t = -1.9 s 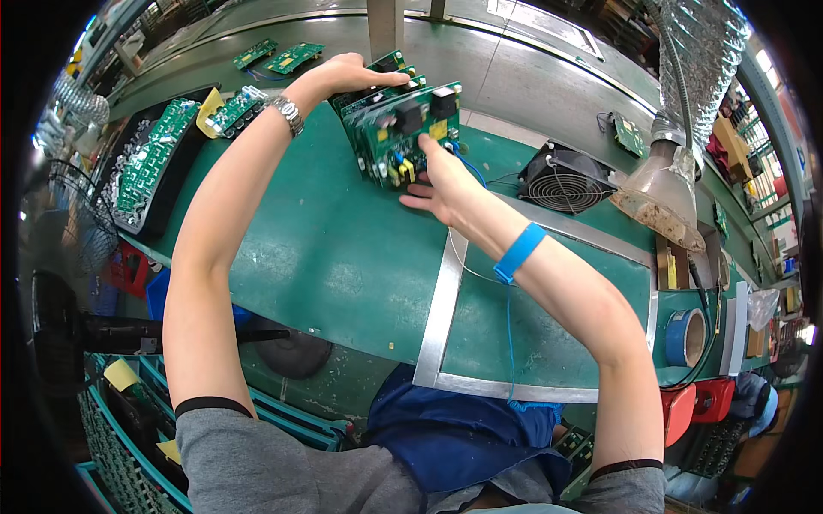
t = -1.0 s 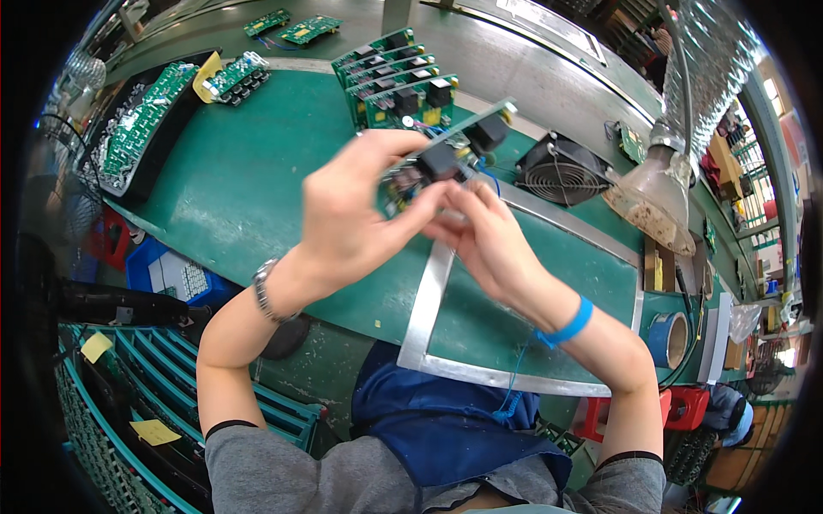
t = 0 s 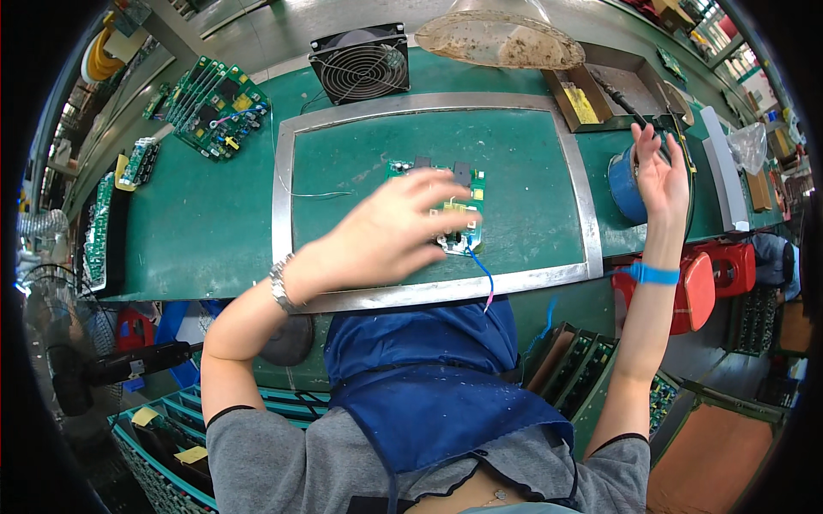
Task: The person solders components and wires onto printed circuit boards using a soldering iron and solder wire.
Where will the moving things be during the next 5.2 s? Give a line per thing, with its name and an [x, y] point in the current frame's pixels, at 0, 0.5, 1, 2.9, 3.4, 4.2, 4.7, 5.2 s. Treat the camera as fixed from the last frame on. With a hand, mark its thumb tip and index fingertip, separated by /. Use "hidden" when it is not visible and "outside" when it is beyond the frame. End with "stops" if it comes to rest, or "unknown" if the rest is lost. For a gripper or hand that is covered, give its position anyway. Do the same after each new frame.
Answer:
soldering iron with black handle: [626, 107] [627, 101] [646, 170] [516, 236] [517, 237] [667, 238] [542, 232] [512, 227]
thin silver solder wire: [293, 193] [293, 193] [297, 185] [332, 192] [329, 173] [351, 141] [323, 193] [322, 198]
left hand: [437, 253]/[476, 221] [339, 231]/[353, 186] [394, 244]/[412, 219] [417, 228]/[428, 210] [409, 203]/[419, 181] [437, 166]/[441, 153] [400, 231]/[415, 214] [395, 235]/[414, 217]
right hand: [668, 136]/[635, 126] [650, 109]/[651, 116] [702, 216]/[685, 181] [537, 260]/[537, 240] [536, 260]/[535, 241] [691, 257]/[686, 237] [567, 276]/[576, 247] [530, 258]/[524, 229]

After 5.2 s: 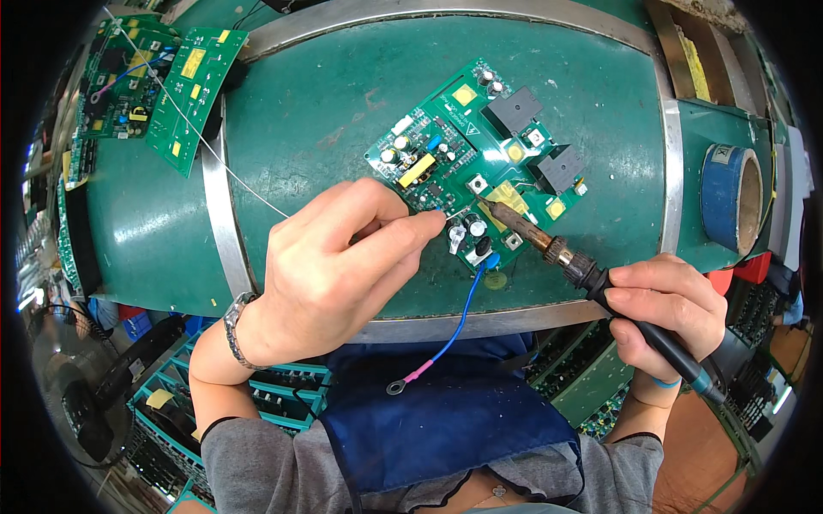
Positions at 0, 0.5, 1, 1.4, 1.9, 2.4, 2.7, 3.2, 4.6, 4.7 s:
soldering iron with black handle: [599, 285] [594, 289] [595, 284] [645, 288] [646, 263] [645, 263] [645, 273] [655, 279] [740, 292] [737, 291]
thin silver solder wire: [264, 202] [264, 194] [261, 195] [284, 192] [305, 182] [302, 194] [303, 192] [305, 187] [289, 138] [288, 136]
left hand: [398, 238]/[432, 220] [410, 235]/[441, 215] [406, 230]/[428, 209] [428, 250]/[460, 228] [427, 254]/[481, 233] [435, 267]/[484, 235] [439, 249]/[492, 225] [451, 242]/[490, 224] [410, 231]/[450, 199] [411, 231]/[450, 200]
right hand: [604, 319]/[615, 292] [594, 332]/[602, 309] [596, 324]/[603, 306] [655, 335]/[665, 301] [666, 295]/[660, 260] [664, 294]/[658, 261] [659, 316]/[657, 273] [674, 320]/[677, 283] [744, 330]/[753, 308] [744, 323]/[751, 302]

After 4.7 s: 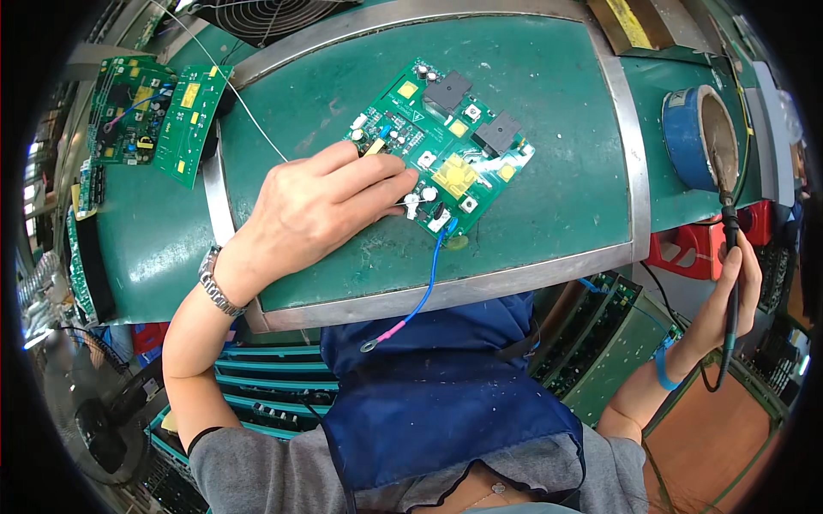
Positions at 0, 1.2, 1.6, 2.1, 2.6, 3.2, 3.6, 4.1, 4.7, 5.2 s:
green circuit board with blue wire: [441, 146] [448, 170] [477, 176] [438, 169] [444, 169] stops
soldering iron with black handle: [730, 234] [657, 276] [748, 243] [735, 236] [669, 230] [671, 203] [660, 202] [646, 199] [627, 203] [618, 203]
thin silver solder wire: [270, 141] [283, 175] [246, 126] [283, 83] [307, 82] [358, 36] [342, 41] [330, 38] [330, 45] [328, 50]
left hand: [383, 214]/[410, 178] [412, 239]/[434, 214] [435, 180]/[455, 145] [455, 87]/[429, 82] [461, 125]/[474, 111] [487, 102]/[491, 96] [481, 99]/[483, 92] [457, 105]/[448, 94] [451, 109]/[450, 96] [451, 109]/[450, 98]
right hand: [745, 265]/[748, 242] [690, 306]/[684, 274] [757, 265]/[758, 240] [749, 255]/[745, 228] [702, 258]/[689, 219] [724, 222]/[693, 200] [713, 218]/[680, 197] [699, 209]/[669, 193] [664, 206]/[646, 195] [655, 213]/[638, 197]

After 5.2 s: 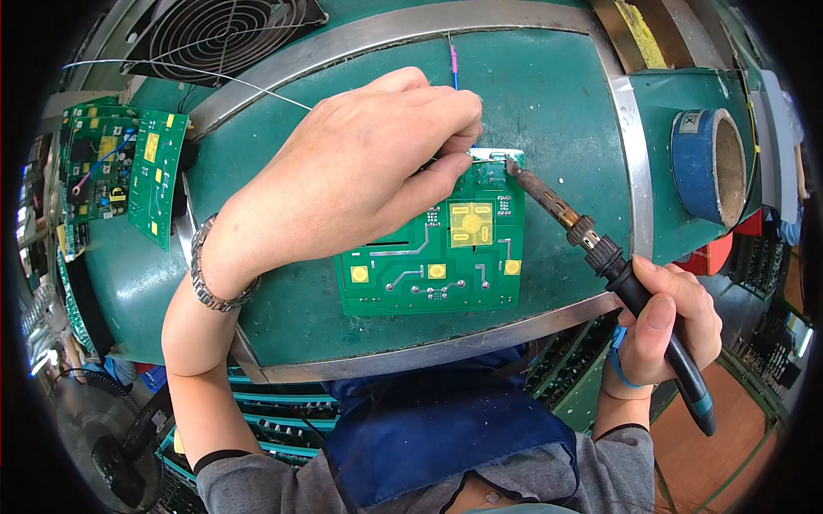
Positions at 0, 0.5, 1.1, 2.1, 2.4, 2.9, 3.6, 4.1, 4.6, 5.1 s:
soldering iron with black handle: [620, 275] [618, 274] [735, 270] [750, 294] [693, 316] [562, 335] [548, 331] [537, 347] [523, 343] [521, 356]
thin silver solder wire: [285, 99] [284, 104] [282, 102] [272, 315] [210, 263] [228, 254] [230, 240] stops
left hand: [436, 158]/[434, 149] [443, 157]/[439, 146] [445, 150]/[432, 145] [407, 379]/[414, 371] [336, 266]/[342, 257] [364, 253]/[377, 244] [377, 250]/[394, 235] [379, 257]/[391, 243] [375, 251]/[394, 232] [369, 267]/[381, 252]
right hand: [658, 301]/[641, 260] [654, 295]/[642, 259] [760, 314]/[754, 280] [762, 326]/[762, 299] [722, 366]/[720, 321] [582, 372]/[594, 325] [566, 366]/[581, 323] [550, 378]/[568, 342] [532, 376]/[551, 344] [533, 388]/[553, 350]

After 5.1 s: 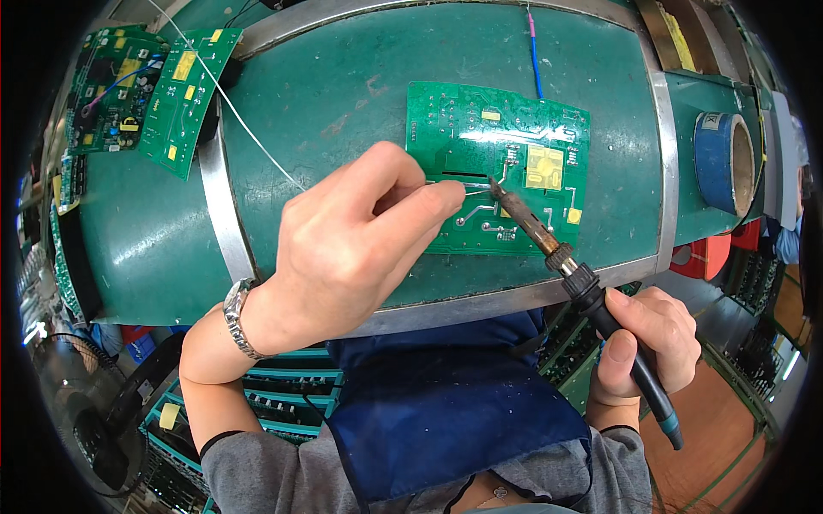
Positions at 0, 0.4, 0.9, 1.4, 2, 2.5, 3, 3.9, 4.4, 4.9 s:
soldering iron with black handle: [590, 299] [565, 295] [607, 308] [588, 298] [570, 302] [587, 315] [571, 324] [565, 353] [579, 333] [574, 344]
thin silver solder wire: [270, 155] [243, 170] [241, 171] [242, 173] [224, 165] [250, 163] [247, 160] [235, 165] [265, 155] [262, 156]
left hand: [430, 206]/[455, 185] [401, 208]/[422, 183] [399, 216]/[430, 194] [398, 203]/[419, 190] [380, 186]/[401, 166] [414, 226]/[441, 212] [415, 228]/[443, 211] [392, 222]/[419, 205] [429, 252]/[462, 228] [426, 245]/[464, 225]
right hand: [605, 330]/[619, 294] [580, 325]/[594, 291] [627, 351]/[635, 307] [605, 326]/[611, 292] [588, 333]/[598, 296] [604, 341]/[611, 307] [580, 343]/[592, 312] [574, 380]/[593, 349] [593, 358]/[603, 327] [582, 370]/[598, 338]

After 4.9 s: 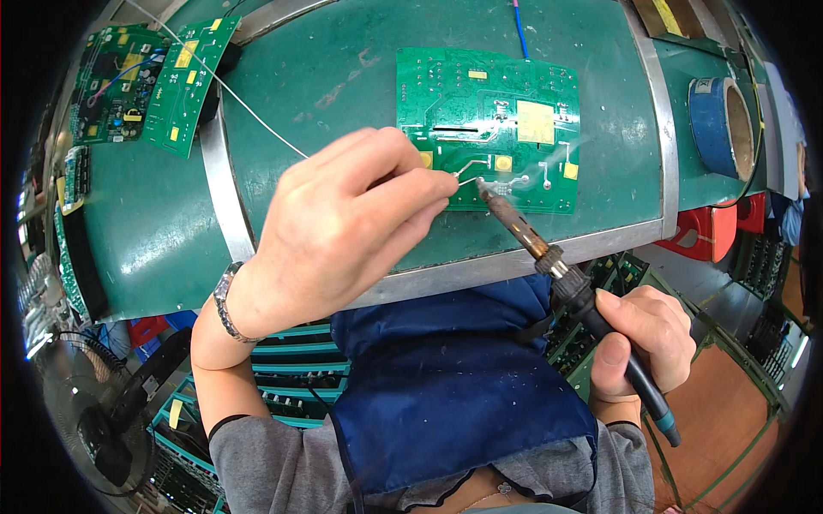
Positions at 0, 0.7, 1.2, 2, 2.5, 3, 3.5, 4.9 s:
soldering iron with black handle: [581, 299] [587, 294] [593, 294] [602, 290] [609, 288] [602, 288] [615, 289] [618, 291]
thin silver solder wire: [260, 121] [275, 114] [278, 108] [305, 101] [305, 92] [284, 116] [292, 136] [261, 117]
left hand: [421, 205]/[458, 179] [427, 214]/[462, 193] [426, 211]/[467, 190] [437, 223]/[493, 184] [436, 223]/[484, 186] [435, 201]/[473, 178] [474, 211]/[500, 196] [465, 202]/[485, 184]
right hand: [593, 327]/[607, 291] [598, 319]/[610, 289] [608, 319]/[618, 286] [617, 316]/[626, 285] [622, 315]/[631, 283] [617, 310]/[626, 282] [626, 312]/[637, 282] [625, 306]/[630, 278]

